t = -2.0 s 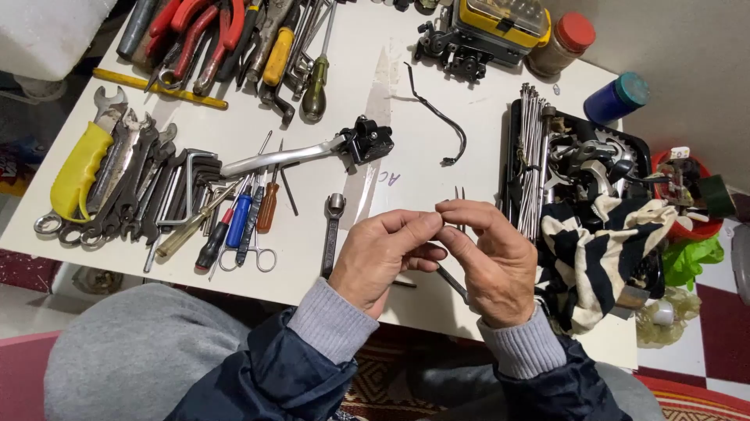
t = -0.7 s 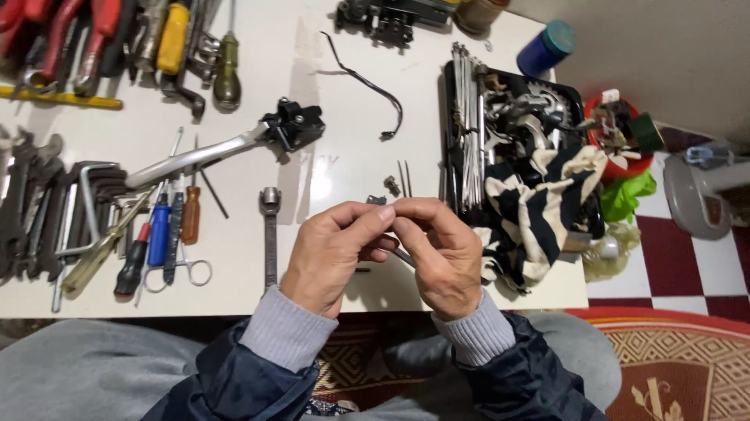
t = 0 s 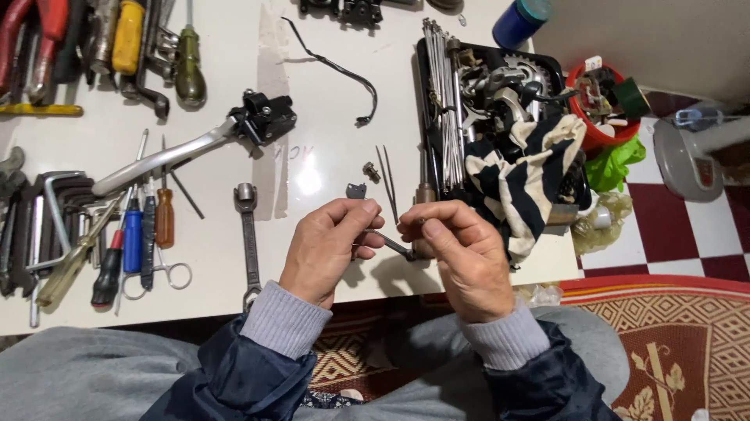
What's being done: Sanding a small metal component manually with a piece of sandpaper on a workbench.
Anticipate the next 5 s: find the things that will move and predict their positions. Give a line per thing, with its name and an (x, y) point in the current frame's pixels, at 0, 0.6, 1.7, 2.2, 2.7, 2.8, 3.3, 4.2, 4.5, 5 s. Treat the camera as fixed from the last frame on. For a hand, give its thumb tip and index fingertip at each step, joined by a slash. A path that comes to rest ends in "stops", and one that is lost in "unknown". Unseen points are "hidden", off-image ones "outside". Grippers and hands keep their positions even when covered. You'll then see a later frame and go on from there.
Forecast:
folded gray sandpaper: (560, 215) (560, 215) (560, 215) (560, 212) (545, 227) (536, 232) (505, 250) (512, 258) stops
left hand: (372, 203)/(378, 215) (432, 263)/(429, 259) (447, 287)/(442, 282) (479, 297)/(472, 301) (483, 295)/(479, 296) (488, 293)/(486, 285) (516, 290)/(524, 267) (503, 261)/(509, 245) stops
right hand: (428, 219)/(417, 215) (528, 264)/(526, 254) (600, 129)/(594, 124) (577, 222)/(574, 219) (569, 231)/(564, 227) (561, 239)/(554, 238) (522, 265)/(517, 265) (524, 257)/(520, 258) (528, 257)/(527, 260) (527, 258)/(526, 263)

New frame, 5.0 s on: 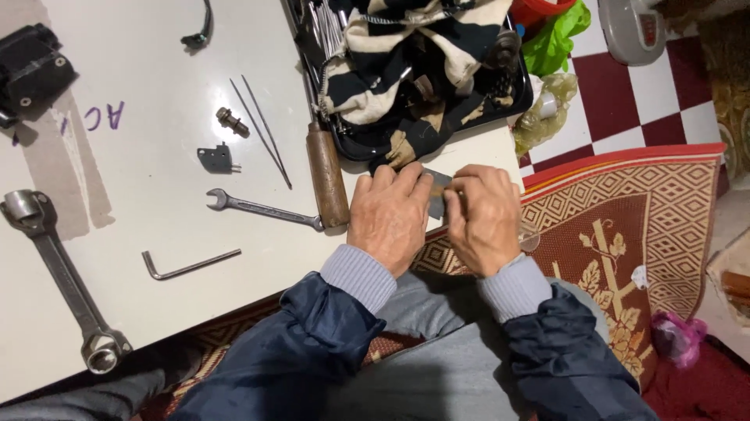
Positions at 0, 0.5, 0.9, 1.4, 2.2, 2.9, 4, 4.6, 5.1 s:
small metal component: hidden hidden (461, 187) (459, 182) hidden hidden hidden hidden (459, 169)
left hand: (426, 195)/(428, 173) (426, 193)/(428, 172) (428, 194)/(428, 173) (429, 193)/(429, 165) (425, 199)/(427, 158) (420, 195)/(428, 159) (420, 193)/(426, 178) stops
right hand: (449, 186)/(448, 191) (437, 192)/(440, 194) (474, 180)/(464, 181) (470, 180)/(463, 181) (436, 192)/(445, 195) (447, 187)/(447, 187) (446, 171)/(447, 171) (444, 170)/(443, 173) (471, 164)/(462, 157)

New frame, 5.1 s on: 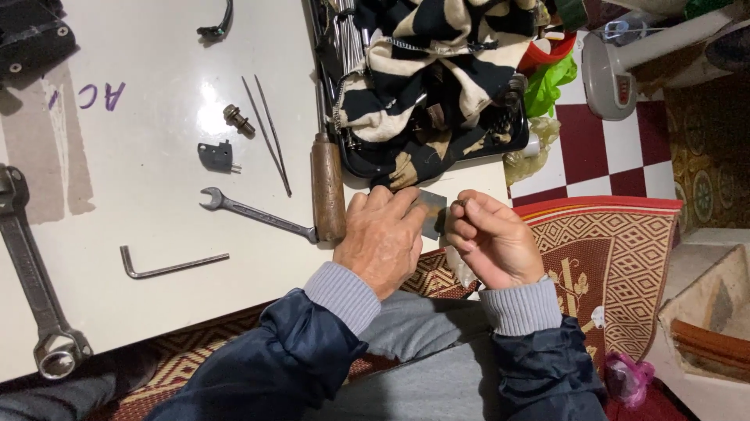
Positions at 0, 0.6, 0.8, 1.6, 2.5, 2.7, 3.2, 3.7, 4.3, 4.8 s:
small metal component: (458, 203) (456, 201) (442, 203) hidden hidden hidden hidden (435, 217) (438, 215) (430, 214)
left hand: (416, 220)/(425, 207) (418, 220)/(425, 206) (416, 220)/(422, 206) (414, 217)/(426, 186) (419, 226)/(409, 201) (417, 232)/(412, 210) (437, 225)/(438, 211) (425, 230)/(434, 214) (432, 228)/(440, 216) (418, 223)/(430, 212)
right hand: (470, 201)/(462, 192) (468, 200)/(459, 191) (447, 205)/(446, 200) (441, 213)/(441, 211) (438, 216)/(438, 214) (439, 215)/(439, 214) (451, 212)/(448, 208) (442, 215)/(437, 214) (442, 214)/(438, 213) (436, 217)/(433, 216)

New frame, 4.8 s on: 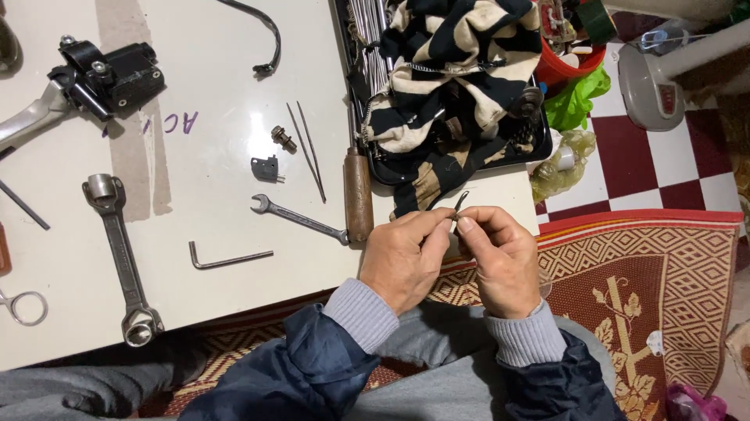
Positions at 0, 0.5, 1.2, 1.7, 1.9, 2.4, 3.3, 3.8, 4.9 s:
folded gray sandpaper: (458, 206) (454, 206) (453, 212) (441, 218) (437, 225) (434, 226) (432, 224) (435, 222) (437, 220)
left hand: (443, 223)/(454, 213) (443, 225)/(454, 215) (437, 223)/(448, 219) (428, 233)/(426, 213) (423, 240)/(428, 223) (417, 254)/(429, 230) (424, 256)/(431, 231) stops
right hand: (462, 220)/(459, 219) (463, 217)/(459, 221) (461, 218)/(457, 223) (446, 225)/(447, 222) (445, 224)/(446, 221) (442, 216)/(442, 212) (442, 213)/(441, 212) (443, 213)/(445, 209) (447, 222)/(448, 219)

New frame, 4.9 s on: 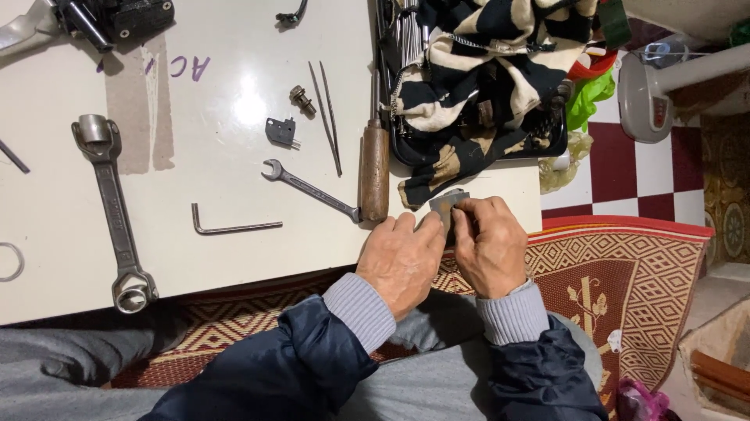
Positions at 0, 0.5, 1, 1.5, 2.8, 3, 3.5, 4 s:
right hand: (456, 213)/(458, 209) (458, 206)/(457, 206) (458, 208)/(460, 205) (457, 208)/(459, 206) (455, 207)/(455, 203) (454, 209)/(450, 204) (444, 242)/(457, 204) (463, 205)/(464, 202)

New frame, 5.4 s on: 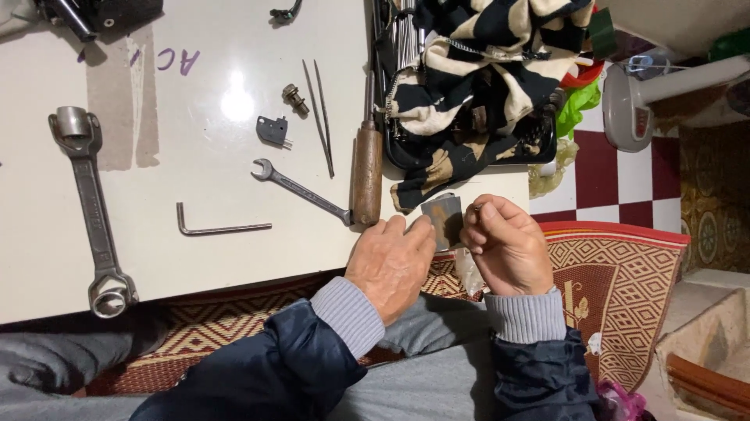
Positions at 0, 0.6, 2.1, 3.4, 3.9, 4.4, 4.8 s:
small metal component: (476, 208) (484, 208) (459, 208) hidden hidden (465, 208) (484, 215)
right hand: (486, 203)/(476, 199) (492, 202)/(479, 202) (470, 204)/(461, 206) (449, 209)/(445, 207) (446, 205)/(443, 204) (472, 207)/(469, 203) (494, 210)/(478, 213)

